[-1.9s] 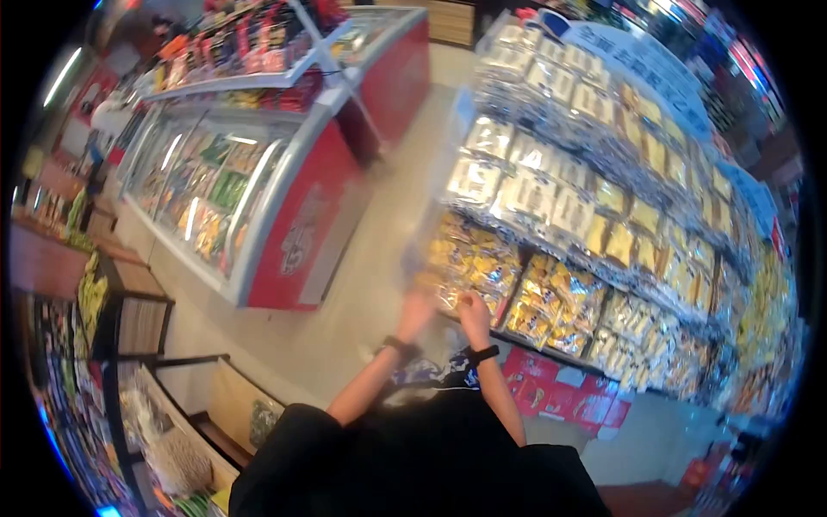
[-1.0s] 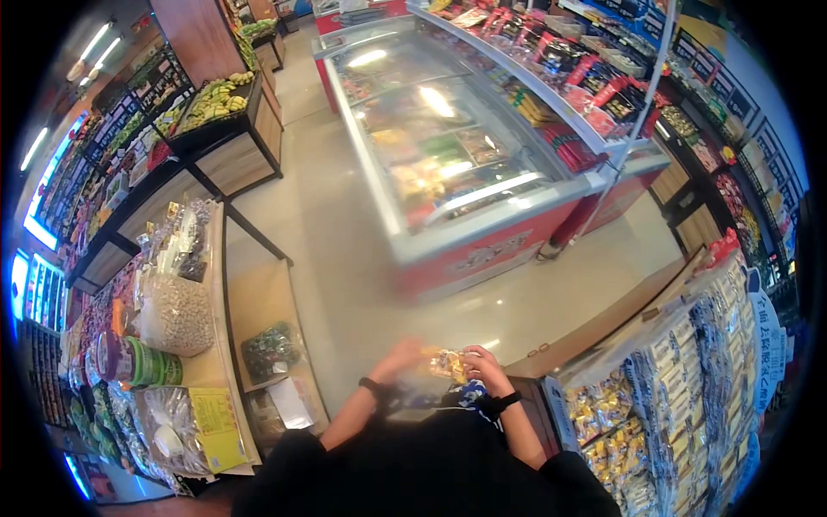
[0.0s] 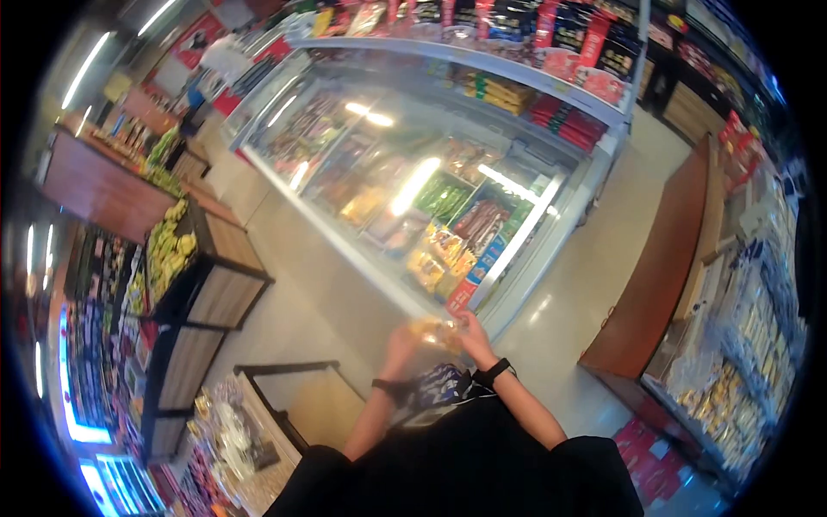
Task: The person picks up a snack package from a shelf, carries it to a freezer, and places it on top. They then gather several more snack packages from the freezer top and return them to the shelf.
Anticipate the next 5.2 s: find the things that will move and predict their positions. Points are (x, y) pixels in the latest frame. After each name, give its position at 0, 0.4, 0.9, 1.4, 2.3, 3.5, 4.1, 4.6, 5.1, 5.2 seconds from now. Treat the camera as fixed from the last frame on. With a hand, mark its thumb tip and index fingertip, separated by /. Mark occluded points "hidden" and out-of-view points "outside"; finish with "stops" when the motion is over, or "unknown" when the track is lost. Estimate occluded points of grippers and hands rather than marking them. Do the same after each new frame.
yellow snack package: (438, 335) (477, 276) (472, 266) (463, 264) stops
yellow snack package: hidden hidden hidden hidden hidden hidden (677, 390) (687, 384) (646, 409) (642, 410)
left hand: (426, 334)/(425, 324) (459, 271)/(457, 263) (447, 268)/(454, 248) (430, 265)/(436, 248) (521, 376)/(527, 371) (673, 411)/(677, 404) (706, 382)/(706, 370) (711, 386)/(708, 377) (660, 412)/(668, 401) (655, 419)/(662, 407)
right hand: (449, 331)/(457, 313) (482, 280)/(494, 270) (467, 268)/(479, 259) (450, 277)/(466, 267) (530, 468)/(534, 466) (674, 440)/(675, 435) (705, 395)/(714, 384) (712, 396)/(715, 389) (663, 427)/(666, 413) (659, 433)/(660, 421)

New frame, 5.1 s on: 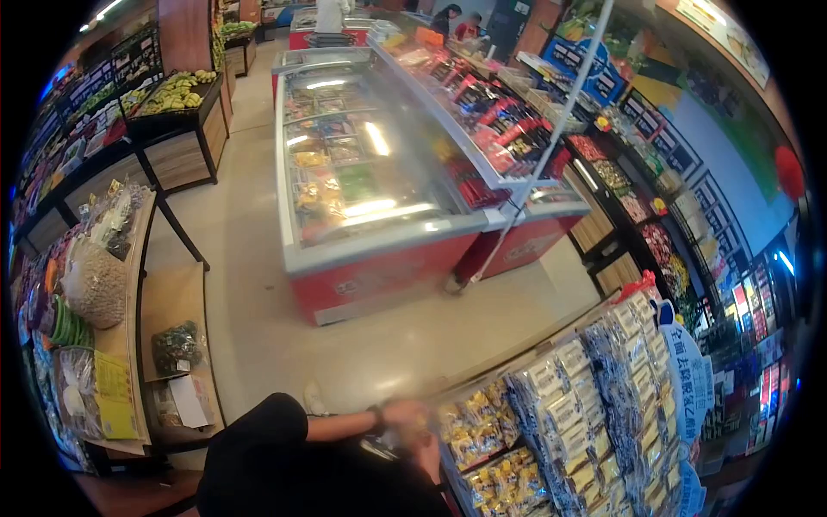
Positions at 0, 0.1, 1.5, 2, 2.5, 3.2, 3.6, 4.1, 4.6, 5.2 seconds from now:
yellow snack package: (413, 437) (405, 427) (295, 236) (312, 227) stops
left hand: (414, 418)/(427, 414) (402, 410)/(415, 407) (285, 214)/(292, 210) (297, 201)/(308, 197) (285, 206)/(298, 203) (288, 229)/(306, 222) (313, 305)/(326, 305) (377, 425)/(385, 428) (442, 447)/(451, 440) (460, 460)/(465, 450)
right hand: (415, 443)/(424, 434) (402, 433)/(410, 425) (326, 74)/(334, 48) (303, 176)/(308, 179) (292, 213)/(307, 214) (282, 291)/(289, 289) (277, 388)/(284, 386) (329, 455)/(334, 451) (421, 478)/(426, 475) (451, 466)/(462, 461)

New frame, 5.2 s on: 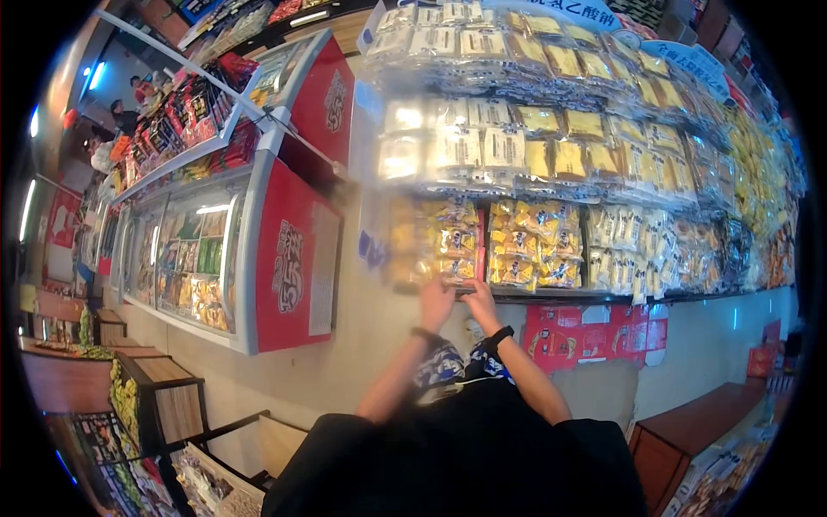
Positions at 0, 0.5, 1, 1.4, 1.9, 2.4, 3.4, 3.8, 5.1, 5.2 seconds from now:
yellow snack package: (456, 270) (433, 288) (391, 294) (289, 351) (229, 353) (193, 317) hidden hidden hidden hidden
left hand: (453, 290)/(447, 277) (421, 298)/(414, 288) (396, 294)/(390, 287) (297, 353)/(299, 350) (237, 367)/(236, 362) (203, 331)/(198, 323) unknown
right hand: (463, 298)/(465, 282) (457, 325)/(450, 307) (402, 342)/(393, 322) (311, 371)/(300, 360) (246, 352)/(240, 352) (207, 324)/(204, 321) unknown

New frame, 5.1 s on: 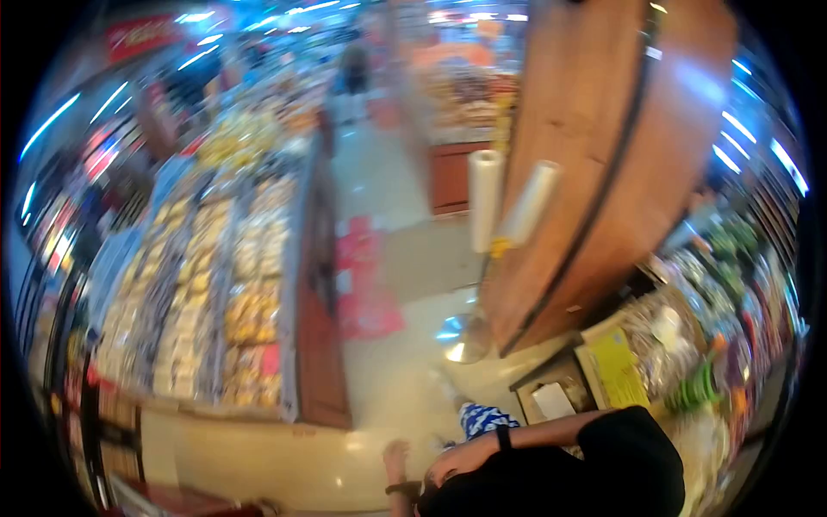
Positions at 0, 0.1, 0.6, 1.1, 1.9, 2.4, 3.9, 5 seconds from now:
yellow snack package: hidden hidden hidden (262, 383) (256, 380) (275, 371) (452, 507) outside
left hand: (399, 442)/(402, 440) (393, 444)/(396, 441) (352, 427)/(353, 423) (302, 390)/(293, 390) (261, 384)/(262, 389) (281, 372)/(277, 377) (479, 503)/(477, 505) outside
right hand: (448, 487)/(444, 488) (442, 480)/(438, 483) (382, 424)/(380, 428) (312, 354)/(311, 359) (268, 369)/(264, 373) (284, 357)/(281, 359) (420, 499)/(421, 500) outside

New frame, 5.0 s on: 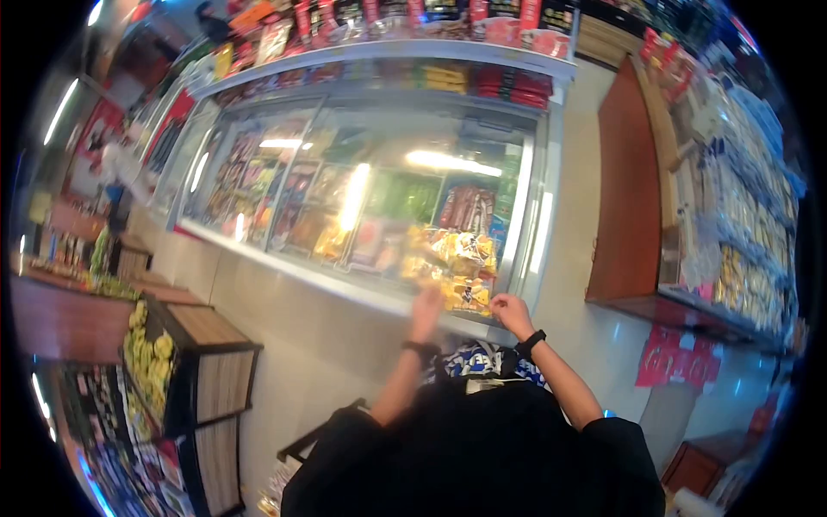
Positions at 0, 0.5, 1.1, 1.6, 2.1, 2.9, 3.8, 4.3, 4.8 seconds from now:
yellow snack package: (467, 296) (468, 285) (490, 299) hidden hidden hidden hidden hidden hidden
yellow snack package: hidden hidden hidden hidden hidden (703, 262) (667, 347) (603, 411) (503, 408)
left hand: (442, 296)/(439, 290) (448, 286)/(444, 271) (497, 316)/(494, 300) (641, 364)/(644, 363) (709, 316)/(710, 302) (697, 270)/(689, 260) (656, 358)/(642, 353) (593, 424)/(578, 419) (495, 421)/(474, 417)
right hand: (494, 307)/(493, 307) (477, 307)/(487, 291) (572, 359)/(568, 353) (621, 407)/(620, 402) (688, 362)/(685, 358) (705, 272)/(705, 256) (676, 334)/(668, 328) (609, 384)/(603, 387) (516, 382)/(513, 381)

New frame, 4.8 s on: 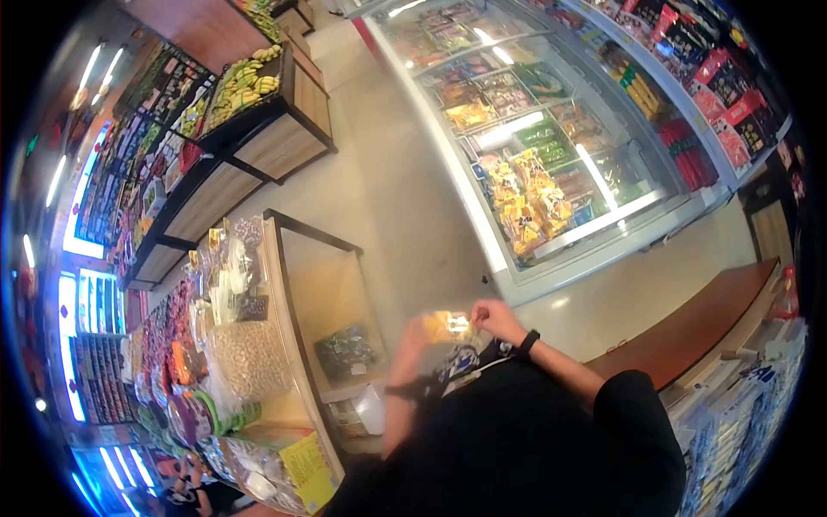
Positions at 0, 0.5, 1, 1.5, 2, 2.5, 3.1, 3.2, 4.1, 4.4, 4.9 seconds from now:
yellow snack package: (450, 326) (493, 214) (524, 152) (530, 163) (536, 177) hidden hidden hidden hidden hidden hidden
yellow snack package: hidden hidden hidden hidden hidden hidden hidden hidden (673, 463) (650, 477) (588, 457)
left hand: (432, 332)/(424, 313) (474, 208)/(477, 195) (513, 145)/(521, 140) (519, 160)/(525, 147) (524, 209)/(528, 188) (579, 400)/(585, 402) (632, 475)/(643, 472) (642, 478)/(655, 471) (677, 450)/(678, 445) (657, 477)/(663, 460) (580, 455)/(583, 440)
right hand: (478, 322)/(478, 319) (512, 236)/(517, 233) (515, 227)/(516, 227) (510, 249)/(511, 248) (518, 356)/(518, 352) (498, 443)/(501, 439) (588, 488)/(591, 484) (609, 492)/(611, 488) (678, 471)/(679, 467) (641, 485)/(643, 484) (589, 465)/(601, 453)

